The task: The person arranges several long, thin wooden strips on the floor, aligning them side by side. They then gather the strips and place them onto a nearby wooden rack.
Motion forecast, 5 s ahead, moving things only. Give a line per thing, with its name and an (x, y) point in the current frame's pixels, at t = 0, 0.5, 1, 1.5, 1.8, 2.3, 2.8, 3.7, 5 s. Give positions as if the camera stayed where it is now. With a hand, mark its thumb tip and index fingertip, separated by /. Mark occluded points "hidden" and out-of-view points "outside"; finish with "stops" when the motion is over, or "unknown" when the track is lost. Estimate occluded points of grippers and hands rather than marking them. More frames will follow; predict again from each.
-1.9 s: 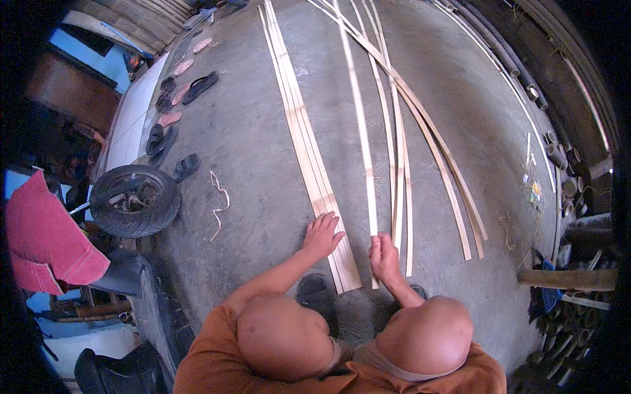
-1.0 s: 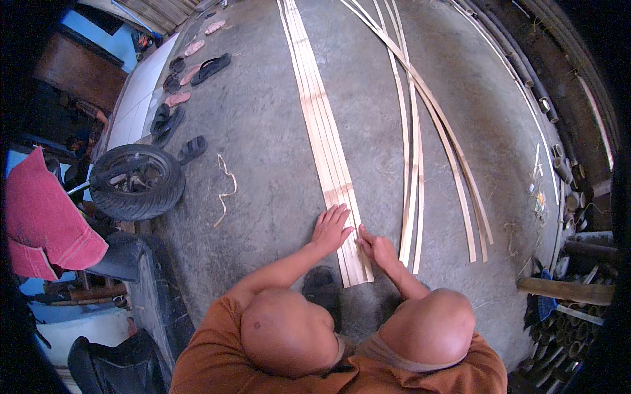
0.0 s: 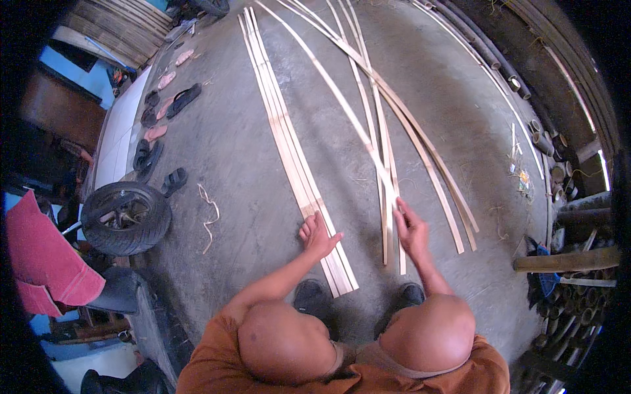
long thin bamboo strip: (354, 120) (370, 130) (372, 126) (372, 126) (372, 126) (372, 126) (372, 126) (372, 126) hidden
long thin bamboo strip: (298, 146) (296, 143) (361, 100) (411, 102) (425, 115) (425, 115) (425, 115) (425, 115) hidden
long thin bamboo strip: (292, 148) (292, 148) (292, 148) (290, 145) (303, 143) (350, 106) (383, 122) (383, 122) hidden
long thin bamboo strip: (287, 149) (287, 149) (287, 149) (287, 149) (287, 149) (287, 149) (289, 146) (427, 115) hidden
long thin bamboo strip: (282, 151) (282, 151) (282, 151) (282, 151) (282, 151) (282, 151) (282, 151) (285, 129) hidden
left hand: (339, 237)/(318, 212) (332, 229)/(317, 208) (328, 227)/(308, 209) (325, 234)/(308, 216) (341, 225)/(324, 204) (321, 232)/(301, 213) (327, 231)/(312, 211) (299, 202)/(297, 199) unknown
right hand: (397, 213)/(399, 200) (385, 215)/(393, 199) (434, 195)/(434, 186) (476, 188)/(478, 179) (401, 228)/(403, 213) (395, 221)/(398, 209) (367, 241)/(376, 222) (462, 191)/(466, 175) unknown

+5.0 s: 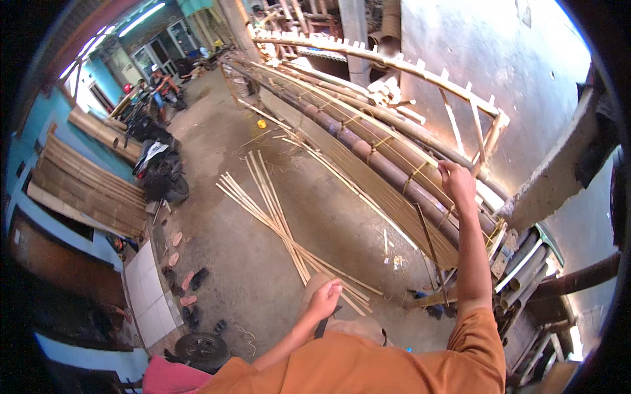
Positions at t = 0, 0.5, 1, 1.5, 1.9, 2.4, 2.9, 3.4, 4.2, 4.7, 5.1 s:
long thin bamboo strip: (360, 114) (393, 145) (400, 166) (405, 179) stops
yellow cord: hidden (469, 166) (469, 166) (469, 183) (461, 157) (455, 204) (460, 201) stops
yellow cord: hidden (494, 235) (494, 235) (494, 235) (494, 235) (494, 235) (494, 235) (486, 250) (485, 244) (492, 216) (493, 228)
left hand: (339, 287)/(338, 281) (408, 184)/(413, 180) (439, 192)/(439, 194) (451, 209)/(450, 209) (446, 210)/(444, 209) (459, 205)/(453, 208) (472, 135)/(471, 134) (478, 240)/(480, 239) (496, 233)/(490, 239) (482, 181)/(480, 180) (414, 179)/(414, 177)
right hand: (442, 169)/(441, 167) (461, 201)/(464, 199) (397, 226)/(399, 228) (441, 230)/(439, 226) (450, 171)/(449, 179) (421, 219)/(415, 230) (434, 329)/(428, 321) (477, 280)/(476, 274) (452, 259)/(445, 269) (425, 237)/(427, 238) (415, 149)/(412, 149)

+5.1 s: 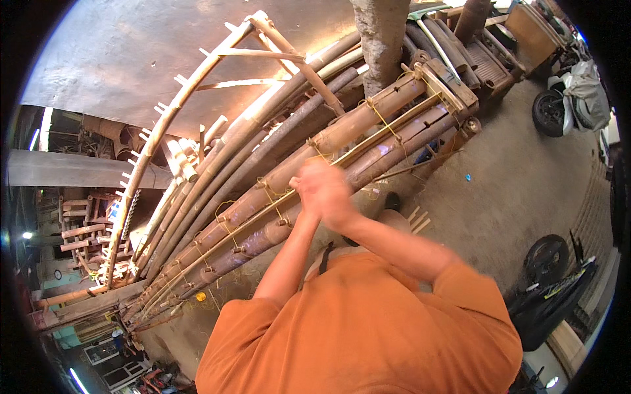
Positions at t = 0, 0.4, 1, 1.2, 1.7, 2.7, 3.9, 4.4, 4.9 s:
yellow cord: (320, 158) (292, 145) (335, 167) (316, 136) (276, 197) stops
yellow cord: (273, 201) (273, 201) (273, 201) (273, 201) (233, 211) (327, 197) (344, 299) (302, 267) (249, 222)
left hand: (334, 172)/(328, 169) (328, 171)/(328, 172) (304, 116)/(305, 120) (209, 123)/(208, 124) (278, 198)/(274, 188) (349, 140)/(348, 133) (397, 168)/(400, 153) (291, 153)/(291, 138) (226, 226)/(226, 216)
right hand: (310, 174)/(306, 176) (294, 151)/(310, 163) (352, 226)/(361, 229) (334, 229)/(337, 221) (222, 208)/(235, 206) (370, 231)/(357, 230) (338, 298)/(333, 294) (374, 293)/(371, 294) (256, 276)/(262, 264)

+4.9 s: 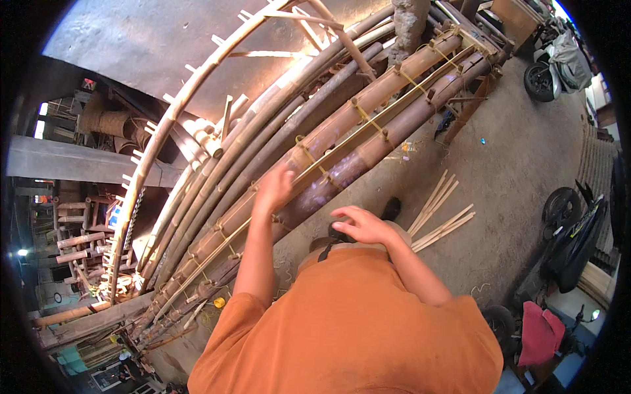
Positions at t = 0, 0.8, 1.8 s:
yellow cord: (258, 189) (250, 205) (246, 231)
left hand: (290, 170)/(285, 163) (307, 164)/(308, 165) (226, 182)/(226, 178)
right hand: (341, 220)/(341, 210) (296, 183)/(311, 188) (302, 239)/(298, 238)

